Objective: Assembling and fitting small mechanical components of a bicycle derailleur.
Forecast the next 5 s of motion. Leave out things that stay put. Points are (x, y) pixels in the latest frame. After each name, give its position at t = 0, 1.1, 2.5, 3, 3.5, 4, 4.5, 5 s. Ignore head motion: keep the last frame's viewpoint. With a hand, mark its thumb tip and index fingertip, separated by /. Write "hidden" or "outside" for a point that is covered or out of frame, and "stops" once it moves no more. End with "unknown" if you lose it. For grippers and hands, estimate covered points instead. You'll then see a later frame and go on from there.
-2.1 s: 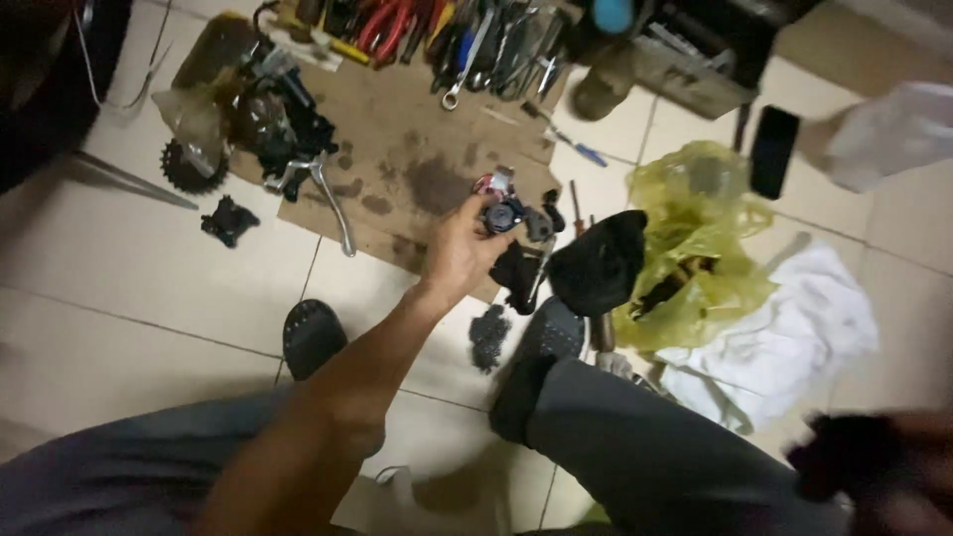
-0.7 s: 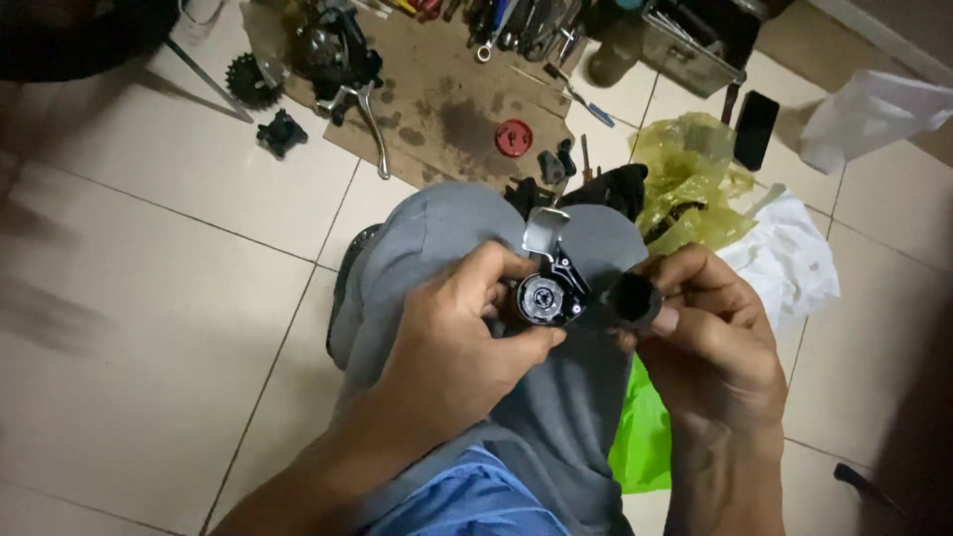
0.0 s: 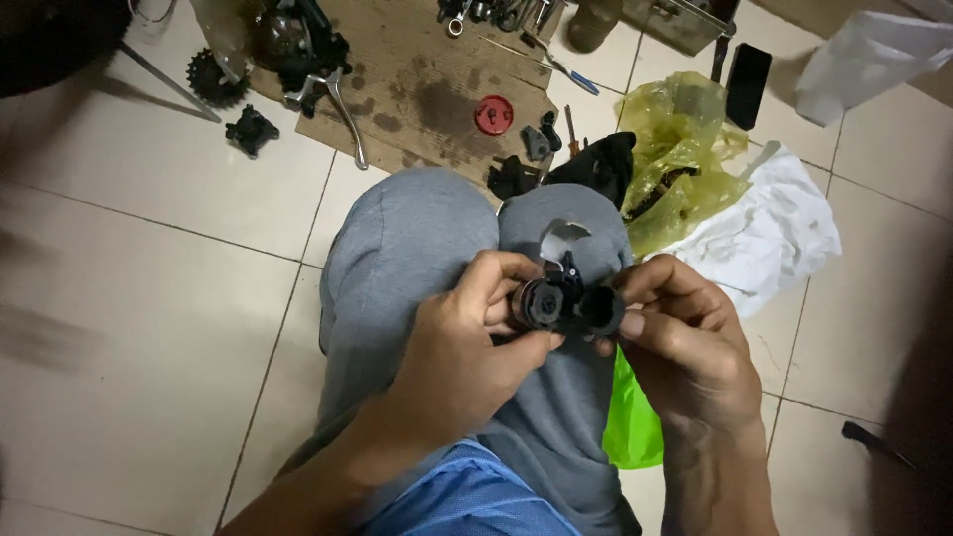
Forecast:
round black plastic cap: (600, 310) (608, 304) (624, 311) (623, 326) (650, 308) (660, 307) (641, 305) (631, 309)
left hand: (555, 345)/(542, 278) (539, 308)/(545, 276) (512, 286)/(526, 274) (524, 297)/(553, 249) (521, 298)/(533, 281) (531, 300)/(542, 289) (528, 300)/(545, 287) (534, 302)/(550, 264)
right hand: (629, 325)/(628, 307) (636, 313)/(621, 297) (654, 324)/(641, 307) (653, 339)/(644, 330) (671, 324)/(671, 314) (674, 316)/(644, 286) (658, 315)/(648, 308) (655, 318)/(637, 302)

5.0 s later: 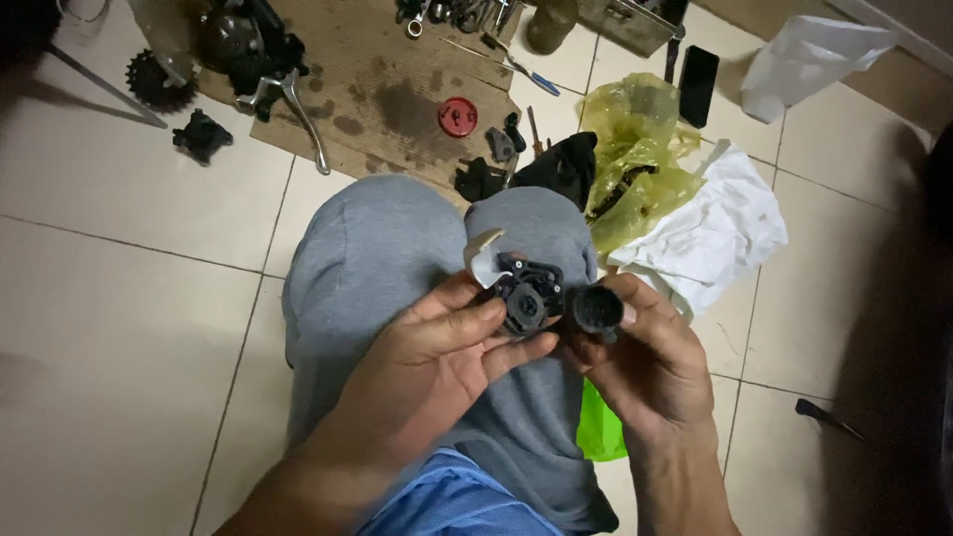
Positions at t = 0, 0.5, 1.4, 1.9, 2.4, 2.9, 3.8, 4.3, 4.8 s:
round black plastic cap: (597, 310) (590, 321) (553, 321) (550, 315) (549, 317) (544, 313) (535, 304) (544, 305) (543, 301)
left hand: (502, 308)/(517, 269) (503, 313)/(519, 250) (515, 329)/(530, 282) (512, 330)/(534, 272) (513, 332)/(524, 276) (512, 328)/(526, 275) (510, 315)/(522, 266) (512, 312)/(527, 272) (515, 321)/(516, 261)
right hand: (619, 317)/(602, 302) (618, 338)/(611, 309) (579, 335)/(574, 321) (565, 340)/(561, 315) (568, 341)/(565, 316) (560, 337)/(562, 312) (555, 328)/(551, 303) (572, 330)/(578, 303) (564, 325)/(567, 297)

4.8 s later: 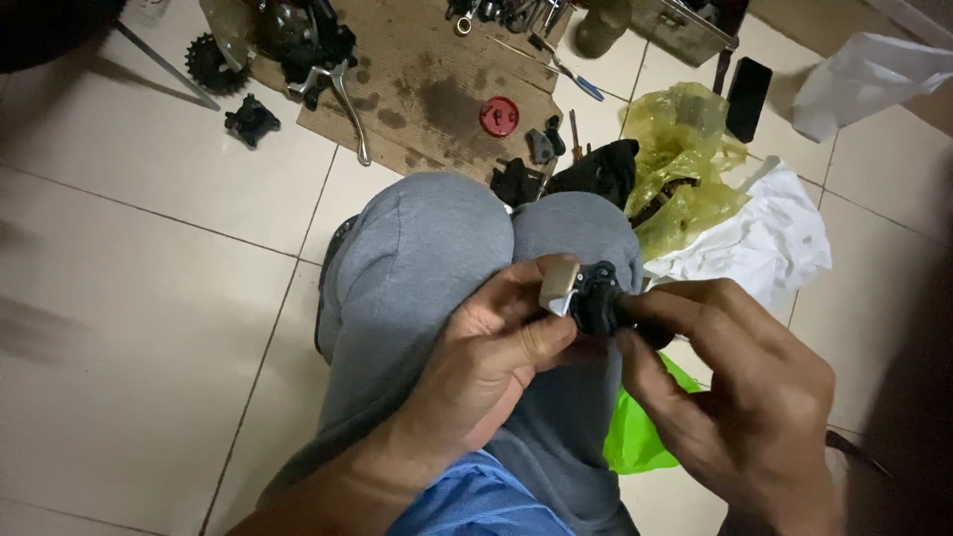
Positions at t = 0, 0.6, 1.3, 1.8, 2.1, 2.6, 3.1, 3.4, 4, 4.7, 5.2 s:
black shifter mechanism with silver lever: (587, 298) (586, 298) (579, 292) (560, 285) (560, 292) (563, 288) (565, 290) (568, 286) (565, 287) stops
round black plastic cap: (603, 308) (601, 307) (594, 303) (578, 298) (576, 309) (574, 304) stops
left hand: (566, 326)/(569, 265) (567, 333)/(569, 269) (565, 321)/(569, 272) (562, 307)/(561, 264) (558, 314)/(555, 268) (558, 311)/(558, 256) (557, 304)/(560, 256) (557, 304)/(557, 255) (564, 290)/(564, 268) (560, 285)/(567, 267) (558, 294)/(555, 267)
right hand: (623, 334)/(629, 306) (611, 342)/(611, 307) (604, 334)/(599, 306) (580, 328)/(584, 305) (584, 337)/(603, 296) (584, 338)/(600, 294) (580, 342)/(599, 296) (590, 334)/(604, 314) (601, 323)/(605, 308) (601, 324)/(603, 306) (597, 341)/(603, 315)

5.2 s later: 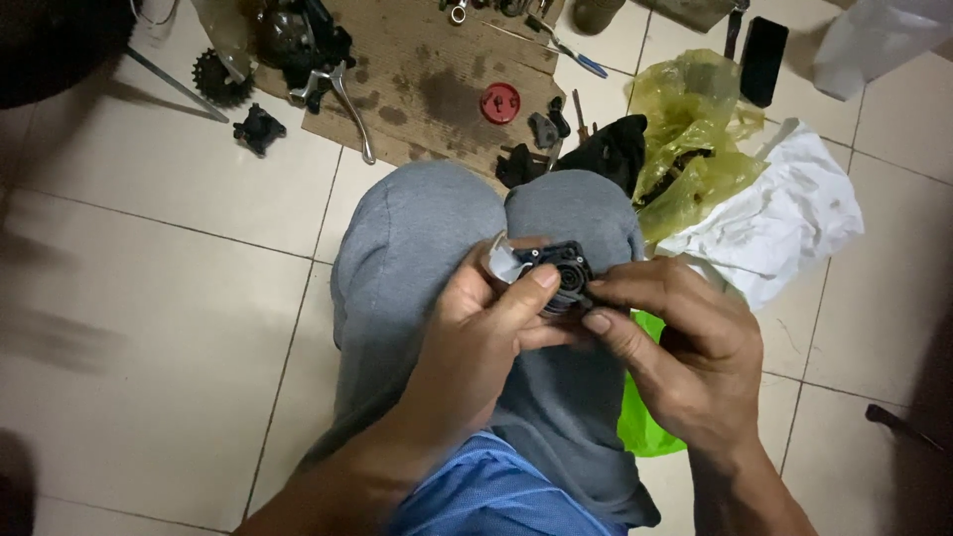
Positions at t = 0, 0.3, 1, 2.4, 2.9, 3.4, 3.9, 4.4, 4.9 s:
black shifter mechanism with silver lever: (555, 274) (566, 267) (573, 266) (575, 268) (555, 270) (550, 267) (553, 268) (557, 272) (559, 275)
round black plastic cap: (567, 280) (579, 273) (588, 273) (588, 277) (566, 279) (561, 273) (564, 276) (566, 281) (568, 284)
left hand: (547, 274)/(546, 248) (545, 288)/(554, 237) (552, 295)/(562, 234) (564, 297)/(568, 236) (555, 296)/(554, 240) (551, 293)/(547, 240) (558, 293)/(548, 239) (562, 301)/(550, 249) (564, 304)/(553, 252)
right hand: (587, 319)/(592, 293) (604, 307)/(611, 288) (618, 305)/(625, 282) (615, 310)/(621, 294) (594, 313)/(598, 303) (587, 311)/(599, 296) (591, 311)/(612, 270) (597, 307)/(604, 292) (599, 312)/(613, 284)

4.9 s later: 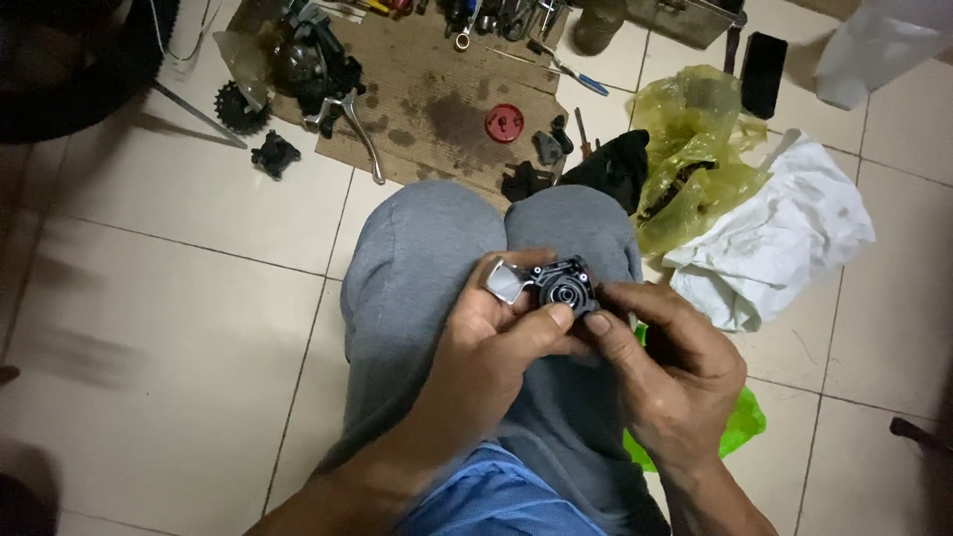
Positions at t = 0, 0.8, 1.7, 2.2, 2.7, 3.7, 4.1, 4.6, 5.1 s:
black shifter mechanism with silver lever: (557, 284) (554, 285) (563, 324) (567, 313) (556, 287) (553, 292) (550, 287) stops
round black plastic cap: (566, 293) (567, 296) (576, 313) (580, 323) (566, 296) (565, 299) (560, 297) (556, 296) (552, 297)
left hand: (561, 313)/(551, 263) (568, 318)/(556, 258) (582, 356)/(583, 308) (571, 343)/(572, 289) (555, 329)/(554, 264) (555, 324)/(554, 268) (550, 319)/(550, 261) stops
right hand: (597, 320)/(610, 292) (594, 316)/(586, 293) (594, 359)/(597, 334) (628, 318)/(629, 295) (605, 344)/(602, 307) (580, 343)/(570, 311) (579, 344)/(573, 305) (577, 346)/(558, 304) (576, 345)/(558, 305)

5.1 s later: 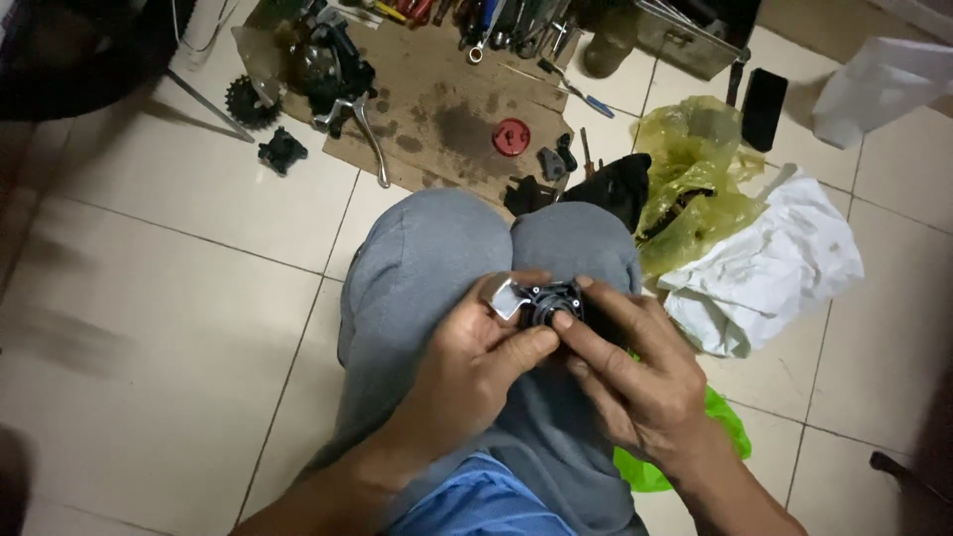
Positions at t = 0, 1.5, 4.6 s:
small curved black plastic piece: (566, 152) (566, 152) (593, 113)
left hand: (547, 334)/(552, 280) (550, 339)/(548, 277) outside
right hand: (576, 359)/(561, 318) (566, 320)/(566, 275) (587, 120)/(591, 112)

